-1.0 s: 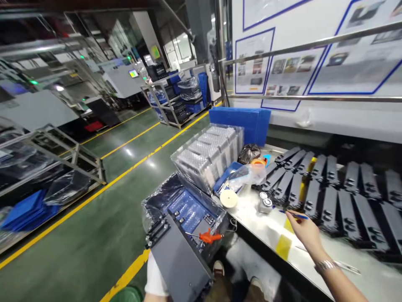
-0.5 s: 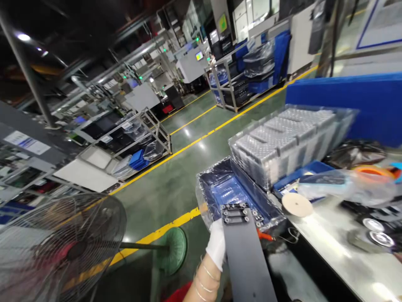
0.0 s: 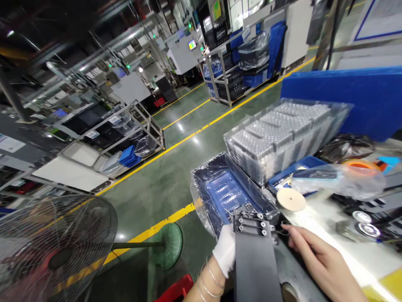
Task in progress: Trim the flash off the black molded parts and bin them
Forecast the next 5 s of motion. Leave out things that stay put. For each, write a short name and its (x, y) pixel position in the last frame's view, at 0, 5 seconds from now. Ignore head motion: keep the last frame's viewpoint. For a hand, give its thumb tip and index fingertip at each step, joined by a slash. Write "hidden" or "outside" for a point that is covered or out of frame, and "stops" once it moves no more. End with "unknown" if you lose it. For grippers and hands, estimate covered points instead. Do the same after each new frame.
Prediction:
stack of black molded parts: (256, 262) (318, 290)
thin blue pen tool: (283, 233) outside
left hand: (250, 220)/(255, 224) (301, 244)/(322, 255)
right hand: (289, 230)/(281, 233) outside

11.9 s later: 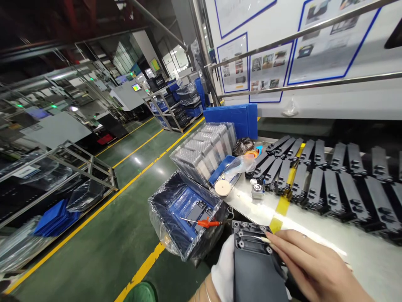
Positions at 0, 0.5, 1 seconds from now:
metal trimming knife: (265, 240) (256, 232) (263, 213)
right hand: (284, 245)/(265, 237) (273, 244)/(262, 232) (274, 228)/(263, 214)

